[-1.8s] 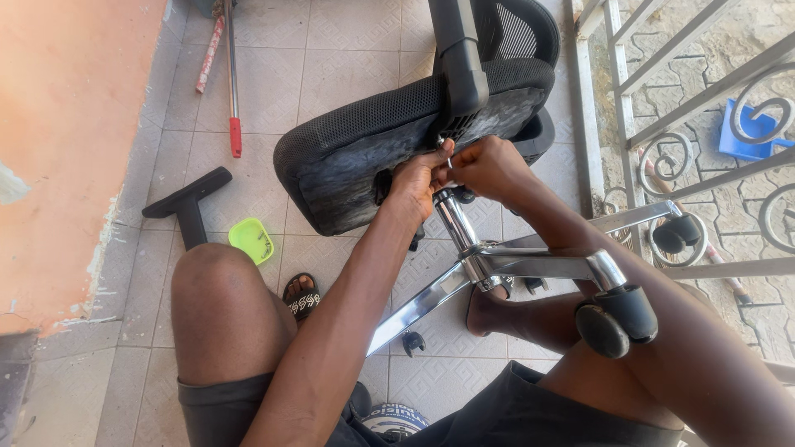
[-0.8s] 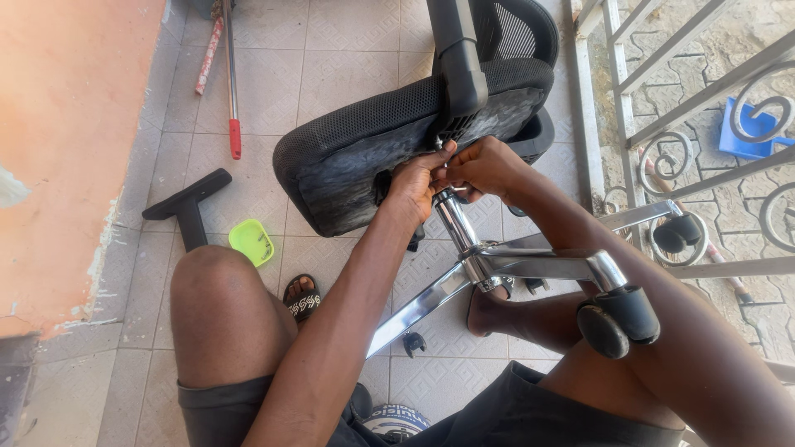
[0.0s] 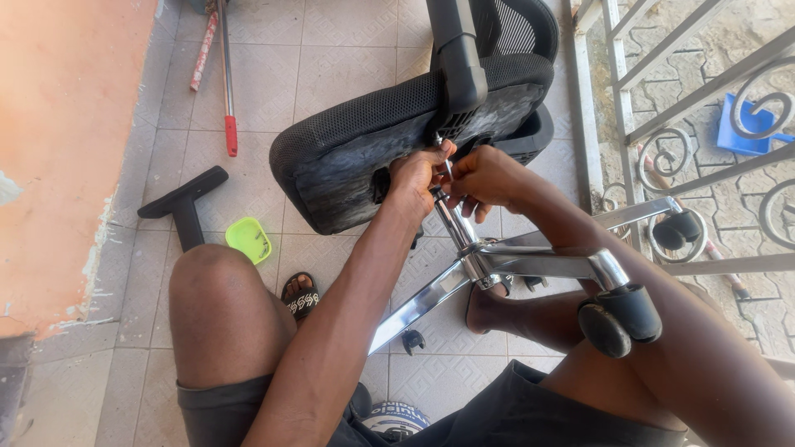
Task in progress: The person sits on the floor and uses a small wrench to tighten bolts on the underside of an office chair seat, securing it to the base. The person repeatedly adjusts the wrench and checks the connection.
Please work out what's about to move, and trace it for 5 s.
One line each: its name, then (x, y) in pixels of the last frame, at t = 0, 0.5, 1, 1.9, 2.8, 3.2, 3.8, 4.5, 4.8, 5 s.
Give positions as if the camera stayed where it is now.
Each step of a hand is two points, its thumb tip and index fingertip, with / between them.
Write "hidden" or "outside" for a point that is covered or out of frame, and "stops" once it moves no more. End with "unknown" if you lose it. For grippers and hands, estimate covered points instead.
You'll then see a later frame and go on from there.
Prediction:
black mesh office chair: (426, 147) (424, 147) (428, 148) (457, 142) (457, 153) (452, 150) (449, 177) (441, 171) stops
small silver bolt: (437, 139) (436, 138) (442, 138) hidden (437, 147) (444, 146) (451, 151) stops
left hand: (451, 142)/(450, 147) (445, 136)/(446, 153) (455, 137)/(454, 155) (459, 103)/(434, 113) (482, 64)/(459, 79) (483, 71)/(457, 82) (483, 144)/(466, 105) (481, 111)/(464, 86) (478, 98)/(460, 83) (478, 99)/(458, 84)
right hand: (443, 193)/(445, 193) (445, 167)/(441, 180) (441, 185)/(448, 187) (454, 153)/(443, 169) (446, 160)/(436, 168) (458, 157)/(444, 164) (463, 158)/(455, 169) (458, 156)/(453, 168) (455, 157)/(447, 171) (458, 157)/(448, 172)

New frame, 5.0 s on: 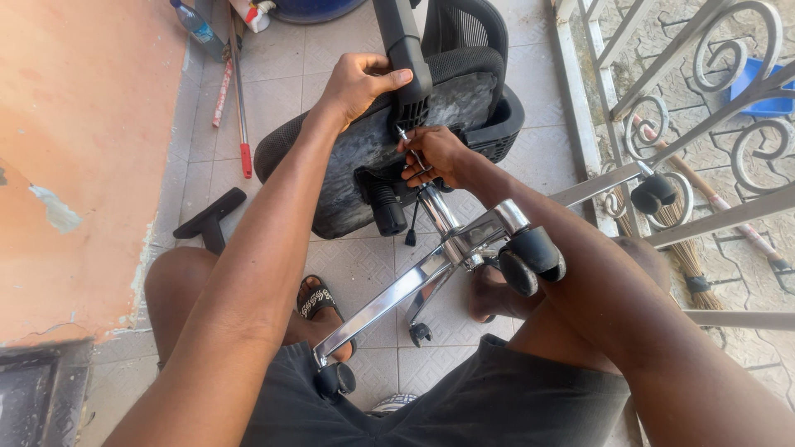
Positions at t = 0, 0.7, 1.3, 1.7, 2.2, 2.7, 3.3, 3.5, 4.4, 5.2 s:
black mesh office chair: (391, 151) (389, 151) (392, 153) (394, 154) (388, 149) (389, 145) (389, 137) (383, 131) (357, 148) (344, 169)
silver L-shaped hex wrench: (415, 155) (414, 155) (423, 165) (426, 143) (452, 125) (448, 129) hidden hidden hidden hidden
small silver bolt: (401, 133) (399, 132) (400, 137) (406, 121) (444, 99) (452, 95) (473, 79) (479, 62) (427, 65) (356, 73)
left hand: (406, 80)/(394, 71) (404, 74)/(392, 69) (418, 52)/(400, 55) (384, 143)/(356, 74) (299, 165)/(267, 150) (301, 185)/(276, 165) (296, 172)/(283, 174) (284, 158)/(273, 161) (233, 173)/(228, 180) (342, 92)/(294, 85)
right hand: (408, 138)/(401, 153) (409, 133)/(402, 151) (416, 143)/(409, 163) (420, 129)/(412, 141) (446, 114)/(445, 123) (447, 89)/(433, 113) (468, 73)/(448, 83) (476, 55)/(449, 68) (423, 53)/(411, 76) (348, 73)/(353, 110)

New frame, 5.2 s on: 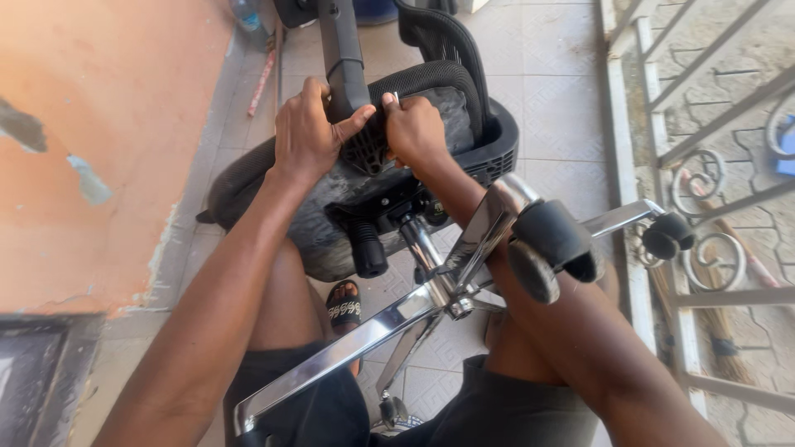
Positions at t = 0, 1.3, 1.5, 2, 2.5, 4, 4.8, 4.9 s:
black mesh office chair: (373, 186) (379, 194) (388, 189) (400, 171) (416, 177) (430, 164) (425, 163) (424, 161)
small silver bolt: (395, 96) hidden hidden (376, 186) (378, 179) hidden (405, 166) (404, 166)
left hand: (377, 115)/(334, 103) (382, 150)/(347, 154) (388, 149)/(349, 151) (390, 149)/(347, 156) (381, 166)/(369, 137) (401, 143)/(390, 145) stops
right hand: (387, 96)/(388, 130) (582, 73)/(589, 93) (611, 107)/(606, 111) (376, 186)/(381, 189) (376, 177)/(381, 180) (406, 161)/(398, 173) (410, 164)/(398, 184) (408, 163)/(398, 182)

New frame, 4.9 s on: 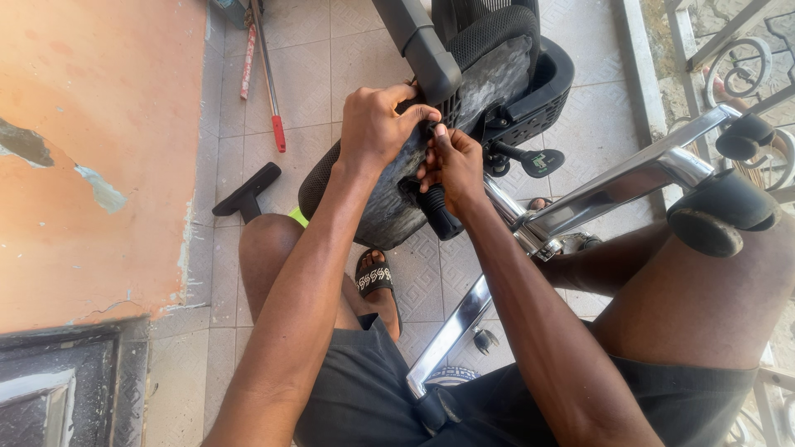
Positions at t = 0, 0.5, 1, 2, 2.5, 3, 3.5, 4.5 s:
black mesh office chair: (466, 119) (467, 121) (468, 118) (465, 117) (466, 121) (468, 122) (468, 122) (425, 144)
small silver bolt: (436, 128) (436, 129) (435, 135) (432, 132) (434, 132) (433, 135) (434, 133) (413, 142)
left hand: (441, 108)/(421, 110) (443, 111)/(422, 111) (445, 111)/(424, 109) (442, 111)/(422, 102) (441, 115)/(422, 109) (442, 114)/(425, 105) (441, 114)/(424, 103) (565, 81)/(565, 81)
right hand: (441, 124)/(431, 147) (438, 128)/(426, 154) (434, 137)/(435, 146) (432, 132)/(440, 138) (436, 133)/(430, 154) (433, 139)/(433, 150) (440, 134)/(431, 150) (597, 73)/(598, 74)

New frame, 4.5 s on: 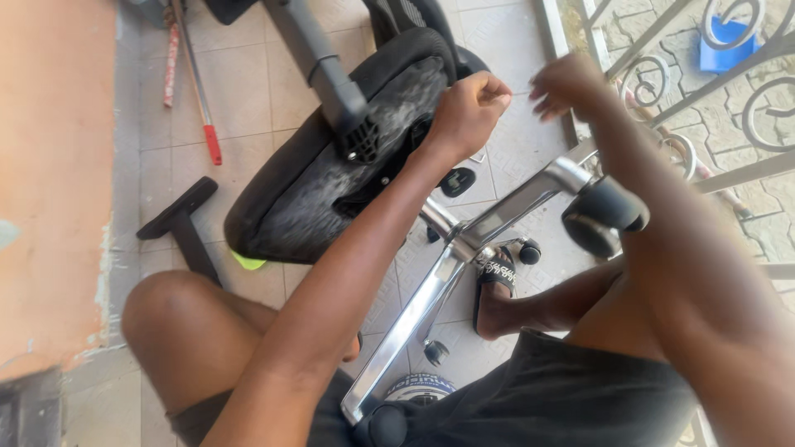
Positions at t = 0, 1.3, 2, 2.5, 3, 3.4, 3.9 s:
silver L-shaped hex wrench: (478, 158) hidden hidden hidden (407, 99) (398, 147) (394, 161)
small silver bolt: (352, 155) (352, 155) (352, 155) (352, 155) (352, 155) (352, 155) (377, 144)
left hand: (504, 99)/(504, 99) (508, 85)/(507, 85) (501, 102)/(489, 107) (490, 129)/(491, 122) (382, 128)/(385, 128) (382, 163)/(386, 153) (389, 159)/(400, 157)
right hand: (531, 89)/(531, 89) (457, 164)/(471, 161) (483, 134)/(485, 141) (598, 22)/(589, 34) (420, 110)/(436, 108) (407, 160)/(404, 167) (402, 160)/(398, 167)

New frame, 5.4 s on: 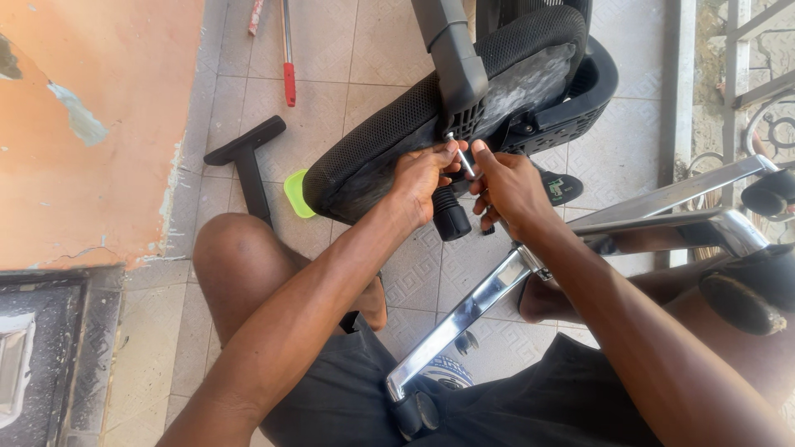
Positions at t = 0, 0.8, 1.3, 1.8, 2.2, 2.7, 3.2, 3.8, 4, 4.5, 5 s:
right hand: (483, 148)/(474, 181) (473, 163)/(467, 186) (488, 169)/(468, 186) (470, 171)/(472, 184) (479, 162)/(470, 188) (485, 163)/(477, 184) (475, 173)/(478, 195) (482, 160)/(466, 189) (492, 152)/(471, 180) (472, 175)/(463, 194) (459, 169)/(465, 186)

